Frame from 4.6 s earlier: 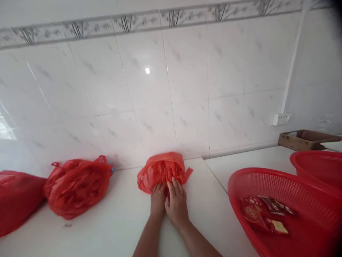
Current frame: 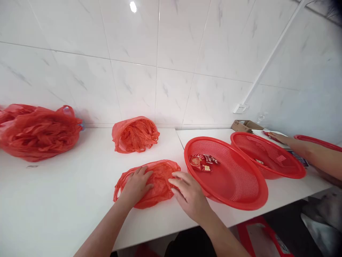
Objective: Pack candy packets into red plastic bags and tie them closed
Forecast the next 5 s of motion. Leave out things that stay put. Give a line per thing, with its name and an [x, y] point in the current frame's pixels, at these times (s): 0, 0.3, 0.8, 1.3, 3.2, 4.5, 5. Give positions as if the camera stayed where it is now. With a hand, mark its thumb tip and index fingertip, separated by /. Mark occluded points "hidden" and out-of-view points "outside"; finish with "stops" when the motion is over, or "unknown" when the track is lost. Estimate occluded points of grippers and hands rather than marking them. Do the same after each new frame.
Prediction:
red plastic bag: [154, 183] [151, 184] [150, 184] [153, 184] [158, 183] [151, 179] [161, 178]
bunch of candy packets: [203, 162] [203, 162] hidden hidden [159, 180] [153, 181] [156, 183]
left hand: [151, 183]/[153, 173] [132, 172]/[129, 162] [128, 187]/[118, 176] [131, 192]/[123, 178] [129, 194]/[130, 182] [121, 170]/[122, 163] [107, 193]/[96, 174]
right hand: [176, 188]/[168, 180] [209, 162]/[205, 151] unknown

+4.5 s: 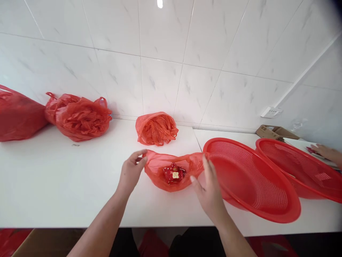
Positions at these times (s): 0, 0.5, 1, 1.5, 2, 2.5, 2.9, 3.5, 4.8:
red plastic bag: [172, 171] [181, 171] [175, 168] [174, 155] [175, 159] [176, 160] [175, 166] [176, 170] [175, 169]
left hand: [147, 158]/[147, 152] [136, 176]/[126, 158] [168, 171]/[168, 157] [156, 144]/[158, 144] [158, 148]/[167, 148] [158, 147]/[163, 147] [164, 150]/[165, 147] [172, 159]/[170, 150] [166, 151]/[169, 150]
right hand: [196, 178]/[206, 158] [209, 205]/[228, 186] [187, 167]/[190, 158] [196, 145]/[191, 146] [262, 143]/[254, 140] [238, 140]/[227, 141] [187, 149]/[179, 145] [179, 150]/[181, 159] [177, 160]/[176, 148]

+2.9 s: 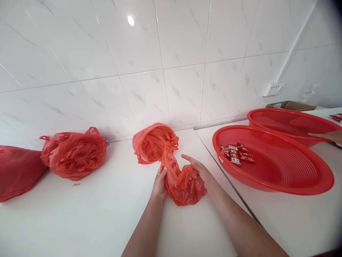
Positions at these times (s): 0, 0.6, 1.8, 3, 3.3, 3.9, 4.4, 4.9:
red plastic bag: [184, 184] [187, 188] [185, 187] [178, 173] [178, 174] [123, 181] [105, 197] [105, 197]
bundle of red plastic bags: [154, 143] [154, 143] [154, 143] [154, 143] [154, 143] [154, 143] [154, 143] [162, 148]
left hand: [167, 167]/[168, 163] [179, 175]/[175, 165] [170, 168]/[173, 165] [150, 169]/[148, 166] [173, 172]/[165, 159] [121, 177]/[111, 174] [160, 164]/[162, 153] [176, 173]/[178, 172]
right hand: [192, 161]/[183, 156] [184, 163]/[189, 173] [185, 176]/[181, 161] unknown

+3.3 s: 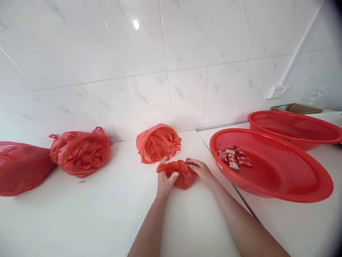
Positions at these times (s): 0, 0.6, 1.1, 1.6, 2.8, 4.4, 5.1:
red plastic bag: [180, 174] [126, 180] [110, 194] stops
red plastic bag: hidden hidden hidden hidden [179, 173] [186, 188] [174, 182]
bundle of red plastic bags: [158, 143] [158, 143] [158, 143] [165, 148] [159, 143] stops
left hand: [175, 172]/[167, 159] [125, 176]/[116, 172] [163, 164]/[164, 154] [177, 173]/[180, 173] [165, 154]/[158, 144] [182, 182]/[173, 174] [153, 183]/[145, 173]
right hand: [189, 166]/[187, 164] [187, 167]/[184, 165] [187, 168]/[184, 167] [184, 166]/[182, 157] [202, 157]/[200, 160] [179, 185]/[181, 181] [194, 161]/[195, 164]

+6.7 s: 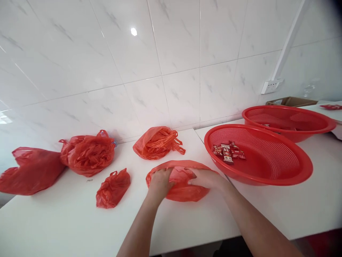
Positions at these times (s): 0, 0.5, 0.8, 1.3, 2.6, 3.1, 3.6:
red plastic bag: [181, 181] [183, 176] [180, 164] [186, 163] [182, 177] [186, 177] [186, 175]
bunch of candy packets: [228, 151] [228, 151] [228, 151] [228, 151] [244, 169] hidden hidden
red plastic colander basket: [257, 154] [257, 154] [257, 154] [248, 151] [263, 165] stops
left hand: [173, 183]/[176, 169] [171, 178]/[172, 167] [168, 171]/[165, 163] [172, 169]/[167, 160] [162, 174]/[162, 165] [165, 171]/[164, 166] [166, 172]/[164, 167]
right hand: [190, 181]/[188, 174] [194, 159]/[194, 157] [194, 161]/[193, 158] [233, 167]/[228, 157] [250, 172]/[241, 154] unknown

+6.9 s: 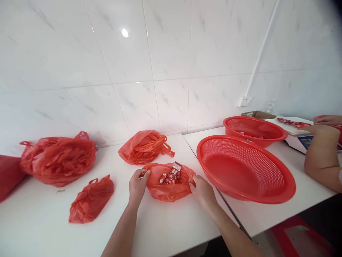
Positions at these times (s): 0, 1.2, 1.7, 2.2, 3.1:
red plastic bag: [169, 182] [167, 174] [171, 177] [167, 171] [166, 178]
bunch of candy packets: [171, 175] [164, 176] [167, 185] [168, 180] hidden
left hand: [149, 171]/[148, 172] [135, 173]/[134, 169] [122, 189]/[107, 173] [155, 171]/[152, 164] [154, 168]/[155, 167]
right hand: [193, 183]/[192, 186] [185, 180]/[198, 161] [191, 179]/[196, 161] [177, 172]/[179, 156] [173, 159]/[170, 166]

